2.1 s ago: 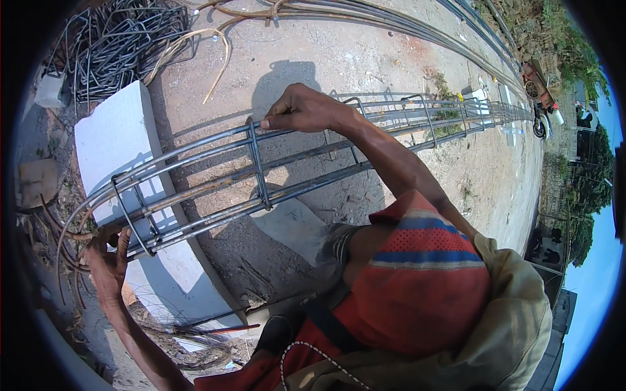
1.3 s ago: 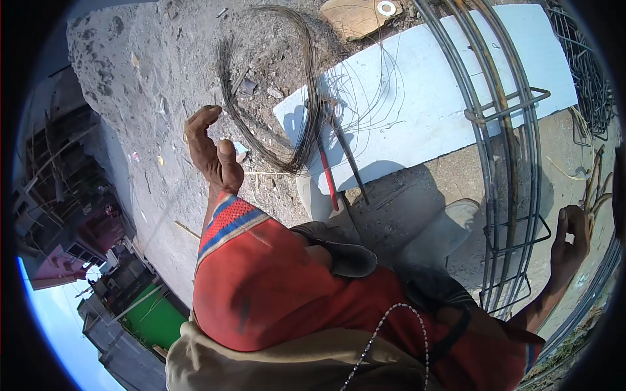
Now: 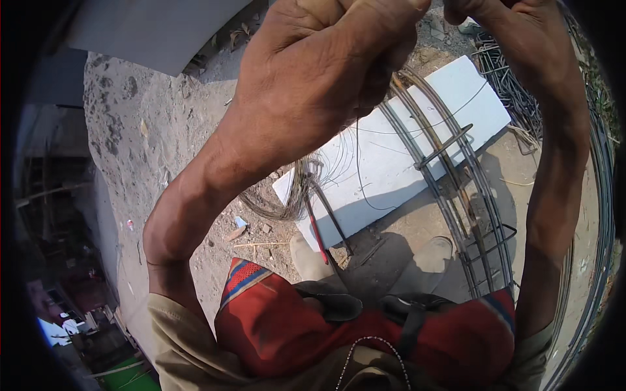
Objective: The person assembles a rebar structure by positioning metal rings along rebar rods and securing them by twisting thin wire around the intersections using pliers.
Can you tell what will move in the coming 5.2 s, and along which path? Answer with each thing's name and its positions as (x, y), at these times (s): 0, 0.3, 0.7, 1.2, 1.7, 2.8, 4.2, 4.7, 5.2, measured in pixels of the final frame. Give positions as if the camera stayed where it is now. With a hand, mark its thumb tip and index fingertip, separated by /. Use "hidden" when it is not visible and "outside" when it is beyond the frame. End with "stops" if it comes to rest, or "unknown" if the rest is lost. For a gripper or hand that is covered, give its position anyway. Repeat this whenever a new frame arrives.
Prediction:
piece of thin tie wire: (358, 147) (288, 60) (242, 57) (251, 56) (343, 99) (383, 125) (424, 257) (451, 240) (507, 171)
left hand: outside/(373, 29) outside (118, 37)/(135, 28) (160, 11)/(174, 7) (257, 4)/(265, 8) (383, 120)/(384, 145) (408, 257)/(399, 255) (421, 233)/(417, 215) (460, 146)/(454, 104)
right hand: (463, 1)/(460, 20) (318, 86)/(315, 108) (341, 100)/(321, 113) (345, 132)/(330, 142) (408, 151)/(399, 141) (385, 152)/(389, 147) (463, 276)/(446, 253) (479, 255)/(472, 245) (515, 200)/(517, 192)

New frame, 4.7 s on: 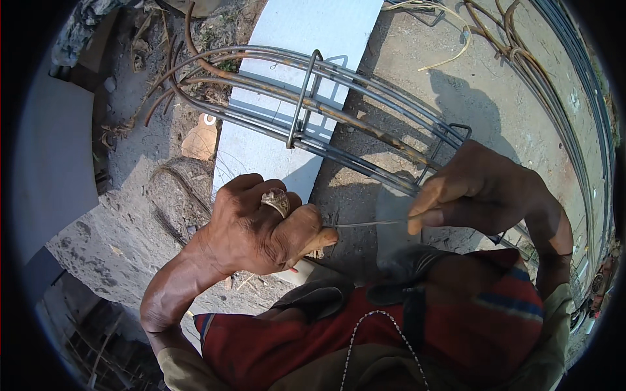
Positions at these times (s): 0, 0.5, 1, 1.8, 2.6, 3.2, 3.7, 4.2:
piece of thin tie wire: (370, 224) (420, 62) (291, 45) (359, 66) (369, 104) (375, 104) (381, 91) (489, 89)
rectangular metal ring: (304, 100) (304, 100) (307, 98) (311, 104) (313, 104) (316, 103) (314, 101) (291, 104)
left hand: (328, 233)/(303, 223) (324, 84)/(297, 37) (310, 87)/(317, 55) (334, 92)/(323, 53) (276, 56)/(283, 59) (315, 54)/(314, 57) (315, 52)/(314, 57) (295, 55)/(299, 58)
right hand: (425, 219)/(406, 212) (453, 93)/(451, 81) (320, 47)/(314, 43) (375, 88)/(385, 88) (391, 101)/(408, 102) (398, 103)/(411, 105) (400, 97)/(414, 99) (522, 104)/(512, 112)

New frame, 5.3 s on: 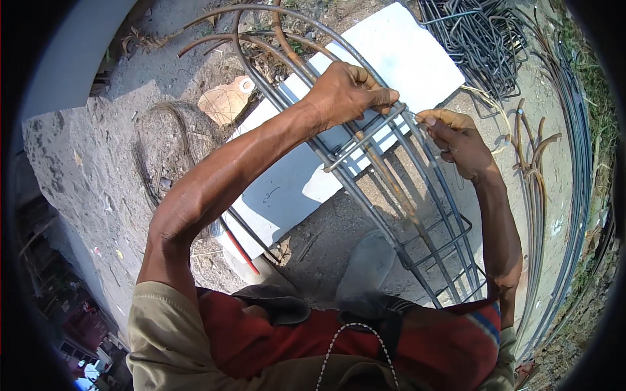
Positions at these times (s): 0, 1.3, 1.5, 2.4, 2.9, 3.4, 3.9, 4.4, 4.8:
red-handled pliers: (238, 233) (238, 233) (238, 233) (238, 233) (238, 233) (238, 233) (238, 233) (238, 233) (255, 218)
piece of thin tie wire: (411, 113) (410, 107) (415, 105) (409, 108) (407, 90) (405, 100) (405, 94) (405, 110) (405, 110)
long rebar cage: (396, 191) (401, 195) (403, 194) (402, 194) (400, 193) (398, 188) (398, 192) (402, 182) (409, 193)
rectangular metal ring: (366, 138) (365, 137) (365, 137) (361, 139) (363, 137) (366, 138) (366, 136) (382, 134) (376, 132)
left hand: (393, 100)/(376, 102) (392, 96)/(381, 97) (399, 101)/(387, 97) (397, 100)/(390, 100) (394, 99)/(390, 100) (395, 99)/(387, 98) (393, 96)/(386, 97) (398, 81)/(392, 83) (409, 86)/(404, 88)
right hand: (425, 124)/(414, 121) (410, 86)/(432, 101) (414, 86)/(435, 105) (423, 119)/(412, 90) (409, 101)/(416, 110) (425, 113)/(400, 94) (411, 95)/(419, 102) (301, 238)/(300, 226) (281, 228)/(281, 217)

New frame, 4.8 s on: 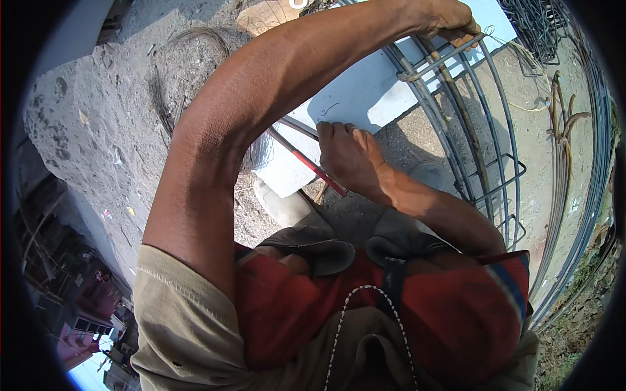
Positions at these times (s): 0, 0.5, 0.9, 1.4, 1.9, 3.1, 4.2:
red-handled pliers: (298, 143) (388, 144) (378, 204) (430, 198) (414, 193) (416, 174) (555, 47)
long rebar cage: (469, 127) (459, 119) (463, 123) hidden hidden (468, 128) (477, 130)
right hand: (326, 156)/(327, 144) (423, 168)/(427, 165) (409, 234)/(393, 228) (446, 238)/(425, 209) (429, 235)/(417, 205) (436, 221)/(418, 209) (589, 86)/(578, 69)

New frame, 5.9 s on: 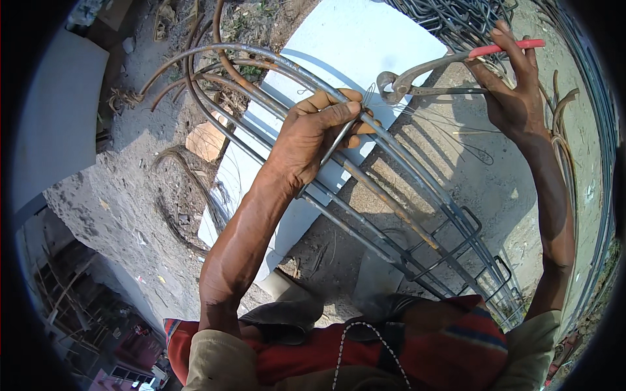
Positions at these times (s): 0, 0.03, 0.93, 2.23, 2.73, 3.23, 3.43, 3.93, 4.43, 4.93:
red-handled pliers: (442, 78) (444, 79) (442, 78) (438, 89) (440, 101) (442, 104) (441, 104) (442, 98) (444, 93) (433, 97)
rectangular metal ring: (333, 147) (332, 146) (340, 146) (336, 155) (341, 154) (344, 155) (344, 154) (346, 151) stops
left hand: (350, 103)/(357, 99) (351, 104)/(358, 99) (355, 106)/(361, 106) (362, 102)/(371, 94) (364, 103)/(374, 94) (367, 102)/(379, 92) (365, 103)/(380, 94) (369, 102)/(380, 92) (367, 97)/(379, 92) (376, 93)/(379, 98)
right hand: (485, 74)/(465, 66) (485, 72)/(467, 66) (474, 57)/(461, 52) (479, 99)/(468, 84) (474, 126)/(460, 106) (474, 129)/(466, 114) (472, 130)/(470, 116) (466, 107)/(475, 101) (448, 95)/(470, 71) (429, 90)/(470, 65)

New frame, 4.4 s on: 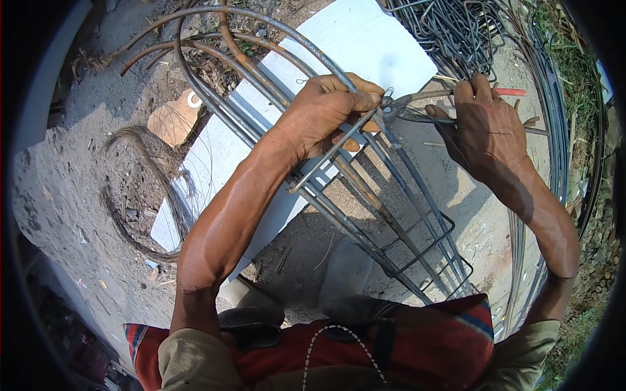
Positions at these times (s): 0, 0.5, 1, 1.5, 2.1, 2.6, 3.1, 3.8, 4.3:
red-handled pliers: (435, 108) (427, 110) (430, 110) (514, 148) (516, 369) outside hidden hidden (576, 261)
left hand: (369, 99)/(376, 97) (378, 97)/(375, 103) (372, 93)/(370, 102) (367, 76)/(359, 103) (151, 316)/(159, 309) outside unknown
right hand: (440, 110)/(460, 94) (428, 103)/(462, 89) (437, 117)/(464, 128) (510, 175)/(507, 183) outside outside unknown

